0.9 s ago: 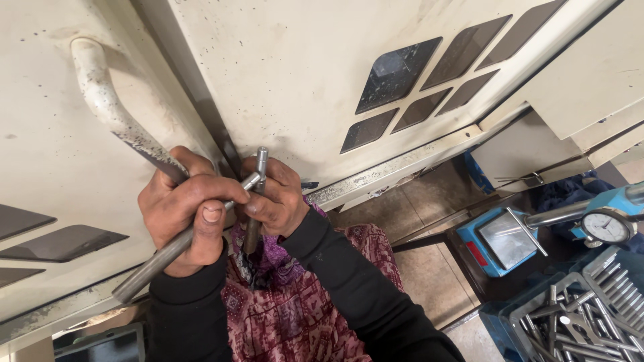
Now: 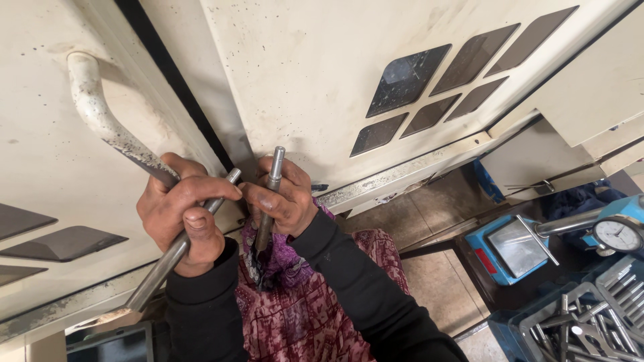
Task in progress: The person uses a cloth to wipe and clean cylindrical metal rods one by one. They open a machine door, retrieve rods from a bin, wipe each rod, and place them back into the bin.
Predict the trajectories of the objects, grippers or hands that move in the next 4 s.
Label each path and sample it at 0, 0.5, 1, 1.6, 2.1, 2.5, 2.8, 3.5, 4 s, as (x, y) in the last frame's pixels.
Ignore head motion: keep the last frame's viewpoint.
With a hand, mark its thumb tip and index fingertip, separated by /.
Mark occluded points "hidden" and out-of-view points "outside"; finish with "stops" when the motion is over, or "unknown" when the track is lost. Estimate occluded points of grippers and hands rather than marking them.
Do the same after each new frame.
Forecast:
left hand: (195, 215)/(231, 181) (200, 211)/(230, 181) (206, 209)/(229, 182) (209, 207)/(232, 181) stops
right hand: (241, 195)/(243, 188) (239, 197)/(244, 188) (239, 197)/(242, 187) (248, 185)/(245, 187) stops

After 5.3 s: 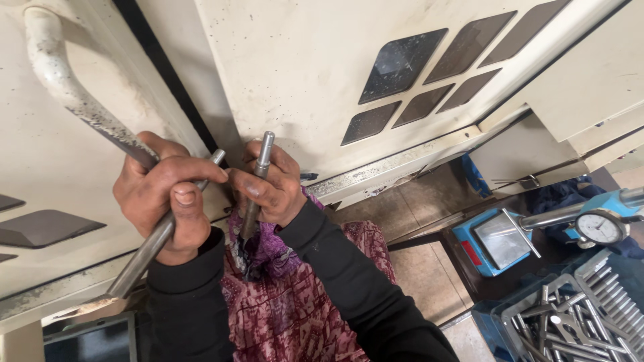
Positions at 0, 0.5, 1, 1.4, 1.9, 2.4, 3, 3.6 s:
left hand: (189, 185)/(215, 163) (185, 186)/(212, 163) (185, 186)/(212, 163) (184, 185)/(212, 163) (182, 184)/(211, 164) (180, 187)/(207, 166) stops

